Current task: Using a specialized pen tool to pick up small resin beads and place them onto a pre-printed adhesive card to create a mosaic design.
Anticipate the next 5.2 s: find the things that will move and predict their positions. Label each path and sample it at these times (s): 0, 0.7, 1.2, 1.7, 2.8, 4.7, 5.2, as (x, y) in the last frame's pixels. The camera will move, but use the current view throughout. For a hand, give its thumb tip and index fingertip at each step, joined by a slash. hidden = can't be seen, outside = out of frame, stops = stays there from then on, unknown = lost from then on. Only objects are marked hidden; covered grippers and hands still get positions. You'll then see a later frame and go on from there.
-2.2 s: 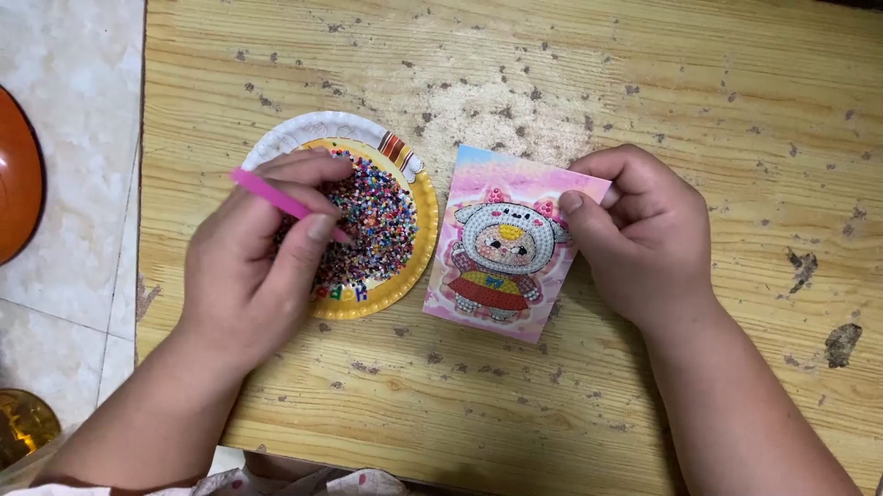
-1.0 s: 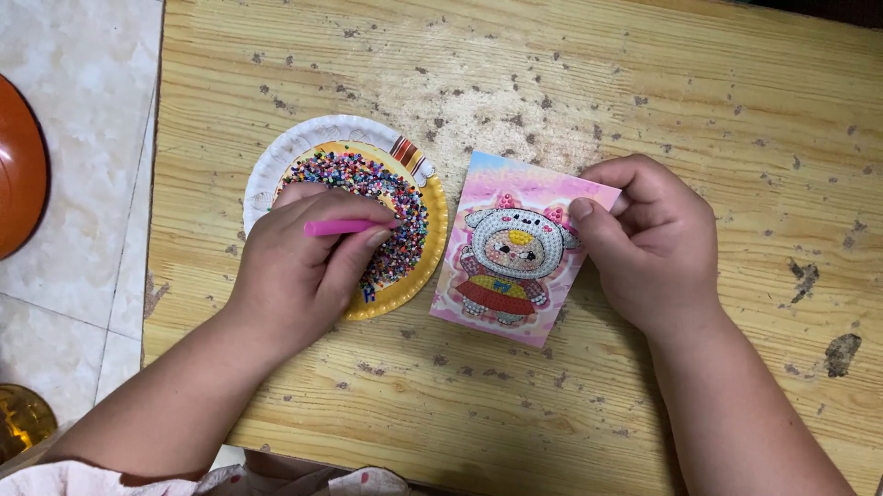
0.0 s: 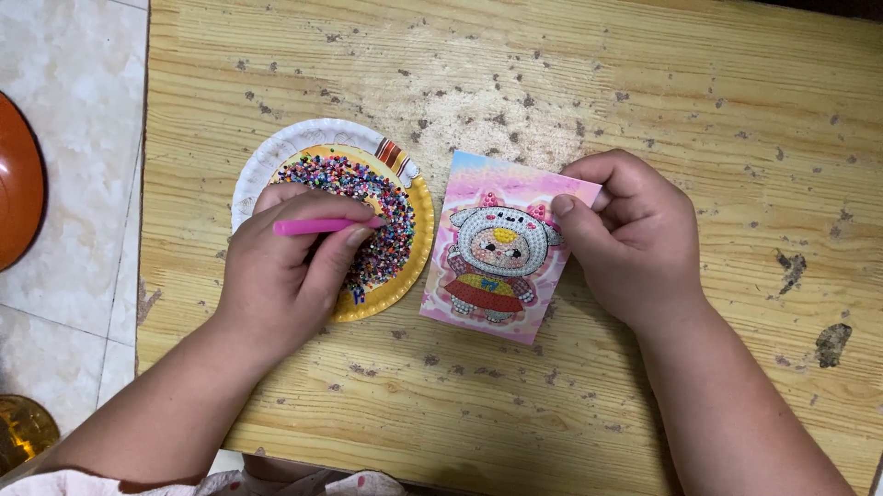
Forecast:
pink applicator pen: (328, 226) (456, 381) (461, 377) (466, 380) (407, 402) hidden hidden
left hand: (363, 229)/(373, 217) (463, 369)/(492, 351) (470, 363)/(495, 347) (475, 360)/(497, 350) (424, 403)/(446, 371) outside unknown

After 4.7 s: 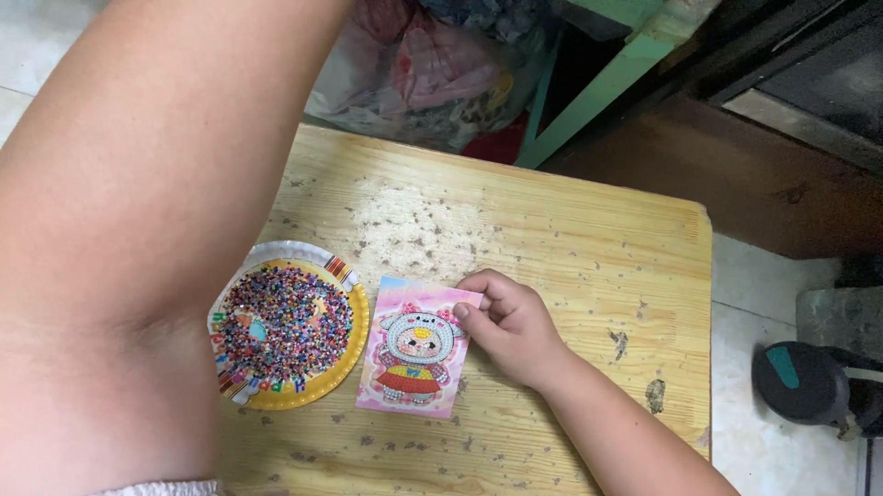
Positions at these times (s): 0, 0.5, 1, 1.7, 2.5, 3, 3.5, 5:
pink applicator pen: hidden hidden hidden (309, 422) (210, 424) (376, 486) (383, 473) (284, 370)
pink cartoon mosaic card: (418, 349) (417, 350) (417, 357) (427, 362) (427, 362) (427, 362) (431, 371) (234, 445)
right hand: (461, 306)/(451, 295) (461, 307)/(450, 296) (452, 308)/(446, 297) (287, 349)/(274, 340) (318, 340)/(322, 342) (511, 296)/(506, 288) (481, 315)/(494, 317) (393, 359)/(372, 331)

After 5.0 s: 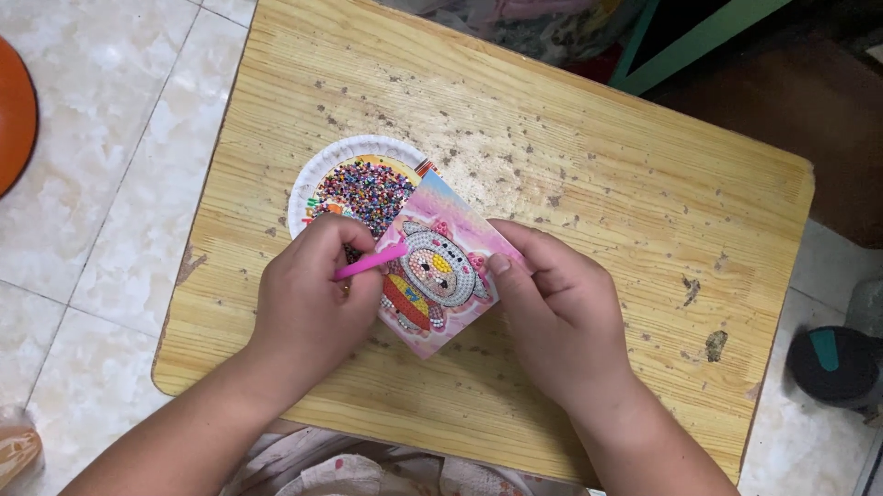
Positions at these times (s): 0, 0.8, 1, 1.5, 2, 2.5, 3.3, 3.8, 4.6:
pink applicator pen: (371, 262) (360, 268) (333, 260) (367, 273) (361, 272) (364, 270) (264, 172) (335, 208) (349, 217)
pink cartoon mosaic card: (435, 269) (450, 259) (455, 246) (436, 255) (440, 250) (435, 249) (524, 205) (512, 199) (514, 196)
left hand: (363, 271)/(366, 256) (389, 267)/(386, 236) (381, 256)/(373, 234) (402, 271)/(379, 248) (373, 271)/(372, 241) (379, 268)/(369, 229) (278, 168)/(314, 183) (360, 216)/(362, 209) (372, 222)/(371, 216)
right hand: (494, 259)/(471, 231) (510, 241)/(495, 214) (513, 248)/(499, 216) (484, 264)/(464, 250) (494, 259)/(472, 243) (494, 260)/(474, 244) (570, 221)/(568, 211) (555, 221)/(556, 214) (553, 219)/(556, 215)

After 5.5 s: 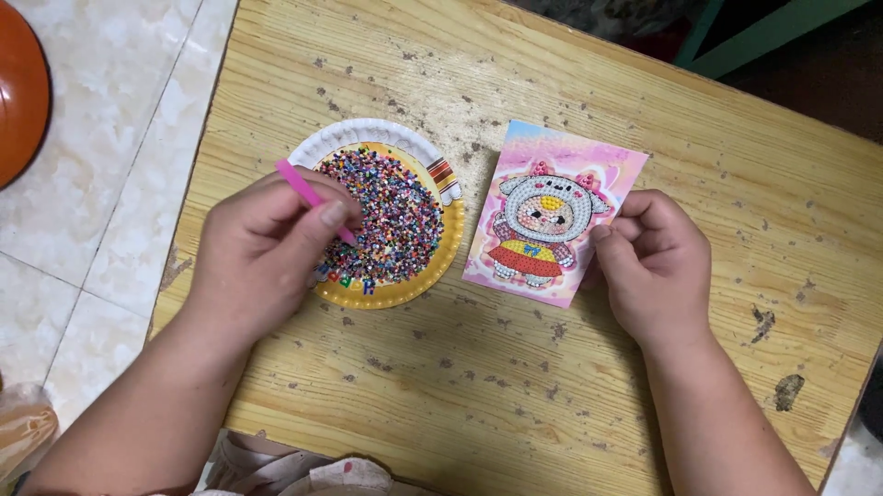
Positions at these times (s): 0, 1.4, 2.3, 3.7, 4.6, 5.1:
pink applicator pen: (316, 203) (370, 243) (348, 222) (364, 240) (494, 308) (497, 305)
left hand: (344, 207)/(358, 211) (384, 246)/(415, 250) (372, 227)/(383, 228) (390, 247)/(392, 246) (520, 305)/(530, 290) (522, 299)/(529, 288)
right hand: (601, 228)/(604, 225) (598, 227)/(601, 221) (597, 227)/(601, 217) (594, 228)/(599, 222) (585, 229)/(588, 235) (583, 228)/(593, 238)

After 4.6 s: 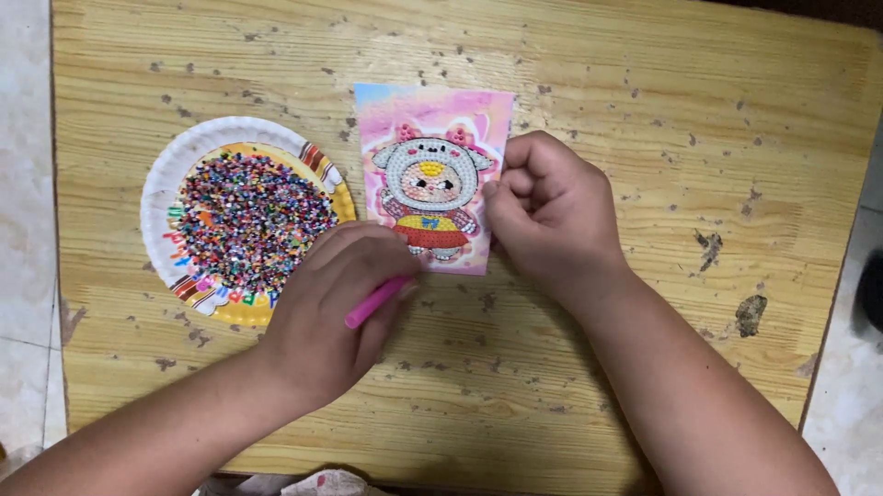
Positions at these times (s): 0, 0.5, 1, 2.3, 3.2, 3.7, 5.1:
pink applicator pen: (381, 296) (388, 291) (377, 290) (368, 290) (397, 341) (266, 231) (191, 210)
left hand: (410, 286)/(421, 267) (414, 279)/(424, 265) (409, 277)/(418, 266) (404, 289)/(407, 285) (376, 326)/(395, 306) (264, 234)/(257, 244) (230, 210)/(245, 215)
right hand: (490, 185)/(491, 191) (487, 184)/(496, 194) (490, 186)/(500, 196) (489, 187)/(500, 196) (489, 183)/(479, 188) (482, 186)/(472, 186) (505, 184)/(503, 179)

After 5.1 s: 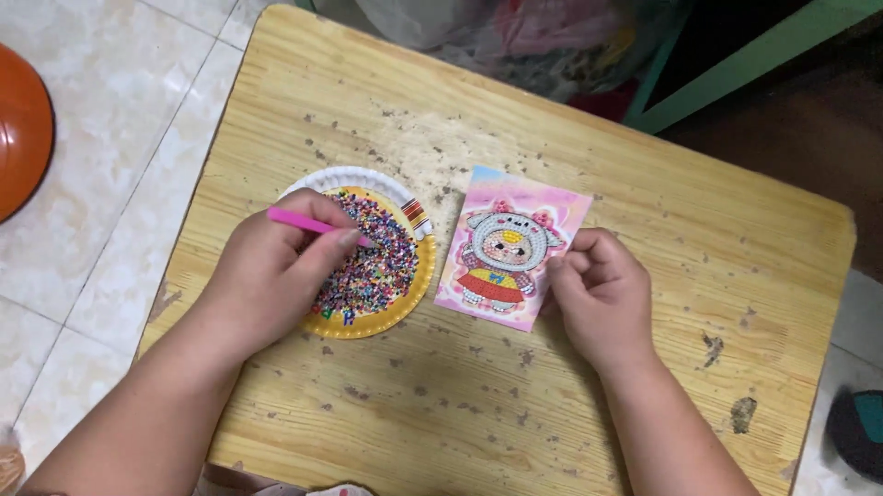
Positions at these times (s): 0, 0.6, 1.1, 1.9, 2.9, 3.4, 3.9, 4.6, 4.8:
pink applicator pen: (320, 227) (346, 254) (348, 258) (354, 252) (354, 251) (355, 250) (360, 259) (459, 330) (459, 329)
left hand: (350, 233)/(356, 240) (374, 265)/(369, 272) (378, 269)/(377, 273) (375, 261)/(372, 269) (375, 260)/(372, 270) (375, 258)/(372, 268) (394, 275)/(397, 282) (473, 335)/(489, 311) (473, 334)/(489, 310)

